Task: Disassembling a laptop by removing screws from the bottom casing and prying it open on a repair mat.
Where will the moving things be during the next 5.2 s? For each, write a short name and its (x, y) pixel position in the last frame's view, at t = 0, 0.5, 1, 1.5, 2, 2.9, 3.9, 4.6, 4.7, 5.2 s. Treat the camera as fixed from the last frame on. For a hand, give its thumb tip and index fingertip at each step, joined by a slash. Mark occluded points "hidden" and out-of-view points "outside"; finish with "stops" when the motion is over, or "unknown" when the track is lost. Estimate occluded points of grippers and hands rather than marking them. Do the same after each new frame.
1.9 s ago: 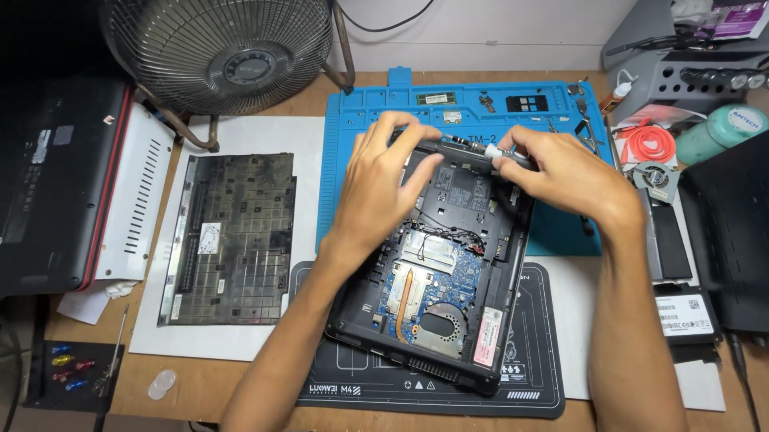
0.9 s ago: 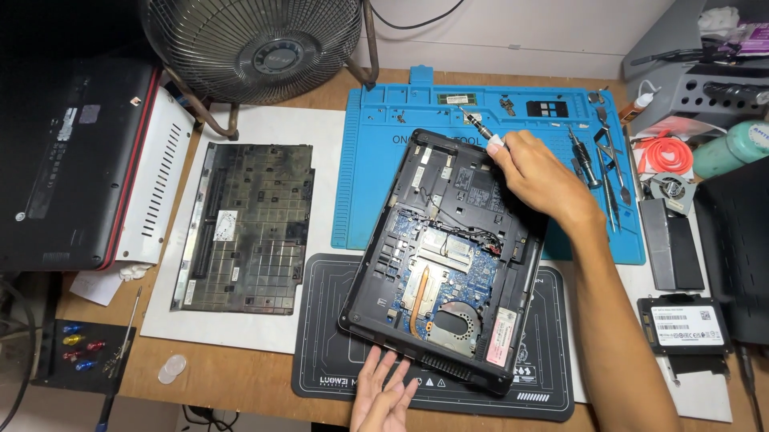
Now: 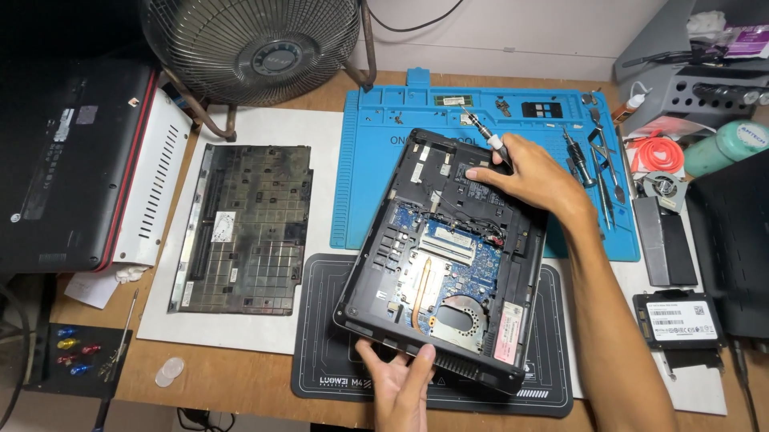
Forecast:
black laptop with exposed motherboard: (447, 257) (440, 249) (429, 237) (438, 225) (441, 252) (462, 246) stops
black and white precision screwdriver: (495, 143) (490, 135) (505, 134) (588, 206) (548, 353) (496, 364) (594, 218) (500, 91) (490, 99) (452, 119)
left hand: (427, 349)/(357, 340) (421, 320)/(350, 336) (373, 296)/(325, 264) (333, 199)/(302, 188) (411, 155)/(400, 141) (478, 140)/(479, 143) (408, 108)/(420, 105) (407, 106)/(420, 116) (414, 110)/(426, 119) (428, 137)/(440, 138)
right hand: (469, 174)/(501, 170) (464, 165)/(495, 160) (480, 163)/(507, 161) (562, 221)/(568, 240) (530, 366)/(518, 342) (482, 379)/(467, 377) (575, 233)/(566, 242) (494, 98)/(509, 67) (485, 103)/(503, 82) (441, 134)/(445, 117)

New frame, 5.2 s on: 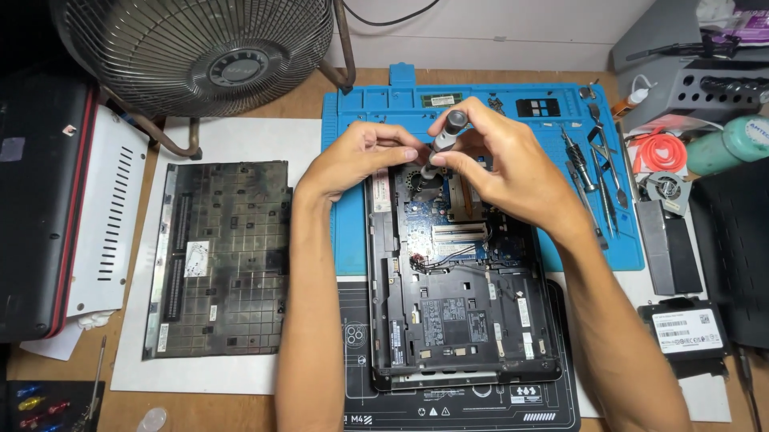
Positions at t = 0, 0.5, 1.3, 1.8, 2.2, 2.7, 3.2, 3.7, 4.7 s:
black and white precision screwdriver: (443, 142) (433, 147) (438, 153) (439, 148) (438, 151) (433, 147) (457, 143) (543, 134) (580, 96)
left hand: (417, 154)/(429, 154) (412, 166)/(421, 160) (429, 182)/(437, 170) (434, 183)/(443, 167) (430, 185)/(441, 169) (426, 181)/(440, 167) (433, 191)/(453, 140) (456, 162)/(470, 133) (475, 147)/(484, 133)
right hand: (432, 159)/(436, 139) (421, 162)/(425, 144) (425, 173)/(433, 140) (419, 177)/(417, 136) (417, 176)/(424, 134) (418, 171)/(417, 138) (441, 167)/(451, 138) (544, 139)/(539, 119) (578, 98)/(583, 74)

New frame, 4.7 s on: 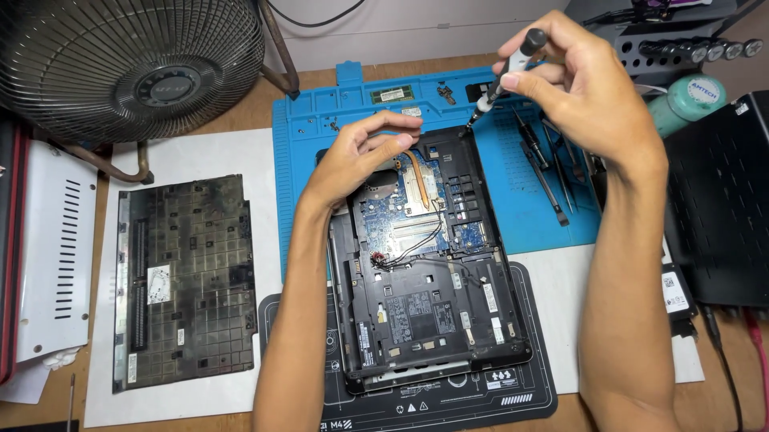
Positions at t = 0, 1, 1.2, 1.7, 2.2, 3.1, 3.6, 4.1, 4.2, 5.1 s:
black laptop with exposed motherboard: (419, 254) (419, 254) (419, 254) (419, 254) (418, 258) (391, 250) (355, 252) (338, 238) (340, 237) (347, 233)
black and white precision screwdriver: (505, 77) (504, 75) (498, 77) (489, 100) (418, 137) (401, 130) (444, 153) (445, 188) (447, 189) (527, 231)
left hand: (411, 140)/(422, 125) (371, 121)/(379, 111) (363, 121)/(372, 111) (347, 144)/(343, 130) (430, 371)/(396, 309) (347, 348)/(348, 341) (237, 282)/(249, 264) (212, 206)/(237, 204) (214, 203)/(242, 199) (451, 230)/(462, 214)
right hand: (503, 79)/(504, 55) (493, 73)/(525, 61) (484, 73)/(522, 62) (463, 114)/(472, 117) (394, 157)/(417, 149) (383, 148)/(418, 137) (431, 174)/(457, 171) (431, 204)/(465, 212) (429, 205)/(463, 215) (521, 260)/(510, 235)

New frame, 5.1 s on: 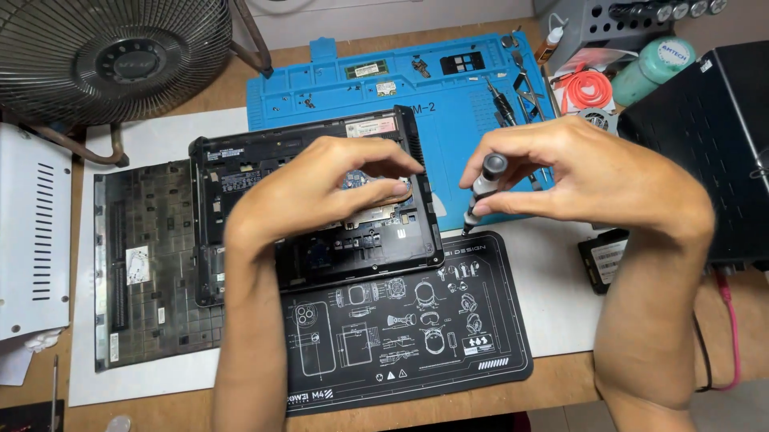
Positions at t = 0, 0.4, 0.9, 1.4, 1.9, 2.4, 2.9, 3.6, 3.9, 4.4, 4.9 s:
black laptop with exposed motherboard: (315, 205) (315, 205) (315, 205) (313, 205) (312, 206) (304, 198) (297, 202) stops
black and white precision screwdriver: (483, 188) (457, 219) (465, 234) (459, 109) (419, 144) (389, 102) (416, 92) (449, 136) (447, 144) (469, 165) (471, 164)
left hand: (407, 190)/(422, 176) (435, 239)/(455, 230) (443, 256)/(461, 253) (353, 137)/(353, 131) (351, 159)/(353, 139) (328, 130)/(328, 118) (347, 132)/(340, 115) (423, 156)/(437, 154) (430, 174)/(447, 171) (454, 198)/(458, 192) (454, 189)/(449, 200)
right hand: (478, 217)/(468, 195) (460, 236)/(436, 227) (472, 252)/(437, 247) (448, 121)/(456, 140) (396, 167)/(424, 155) (375, 130)/(397, 124) (407, 113)/(414, 106) (434, 149)/(438, 136) (435, 166)/(433, 153) (454, 194)/(456, 174) (460, 177)/(472, 169)

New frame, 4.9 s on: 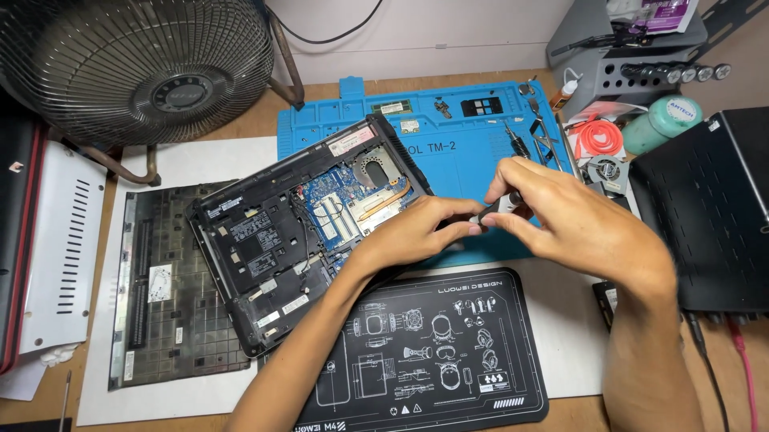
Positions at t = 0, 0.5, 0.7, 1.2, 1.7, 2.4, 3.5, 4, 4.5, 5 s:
black and white precision screwdriver: (499, 206) (496, 199) (495, 199) (497, 210) (490, 205) (481, 206) (484, 198) stops
left hand: (480, 229)/(474, 238) (477, 226)/(469, 232) (473, 225)/(468, 234) (472, 227)/(481, 236) (469, 224)/(470, 230) (480, 237)/(459, 220) (479, 225)/(464, 214) (474, 226)/(482, 219) stops
right hand: (488, 218)/(499, 211) (480, 215)/(486, 203) (478, 217)/(485, 203) (469, 226)/(495, 214) (475, 220)/(486, 210) (468, 230)/(465, 216) (474, 222)/(469, 208) (483, 211)/(467, 193) (482, 217)/(469, 195) (483, 218)/(468, 197)

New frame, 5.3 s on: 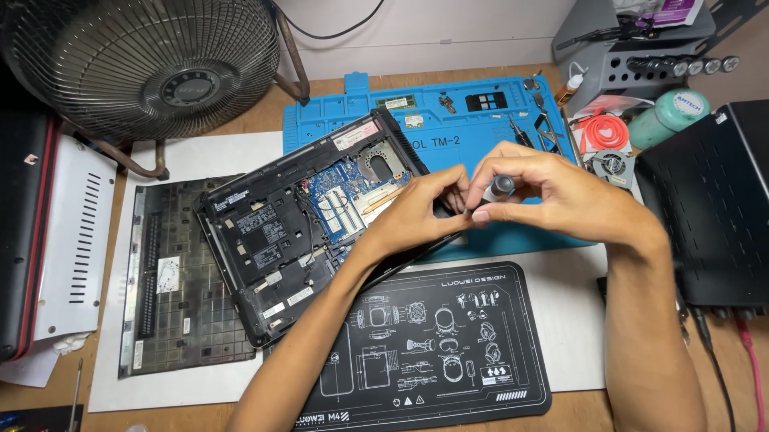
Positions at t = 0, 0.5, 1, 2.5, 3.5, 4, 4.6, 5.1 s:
black and white precision screwdriver: (493, 192) (487, 192) (484, 190) (481, 190) (509, 152) (498, 170) (492, 171) (481, 154)
left hand: (486, 222)/(465, 208) (488, 217)/(456, 206) (488, 216)/(463, 208) (485, 226)/(457, 209) (457, 202)/(447, 208) (464, 188)/(462, 206) (459, 183)/(463, 198) (468, 211)/(483, 212)
right hand: (478, 216)/(468, 209) (476, 213)/(465, 207) (474, 212)/(463, 199) (476, 213)/(458, 199) (502, 153)/(497, 137) (470, 191)/(484, 183) (470, 187)/(480, 191) (459, 168)/(469, 174)

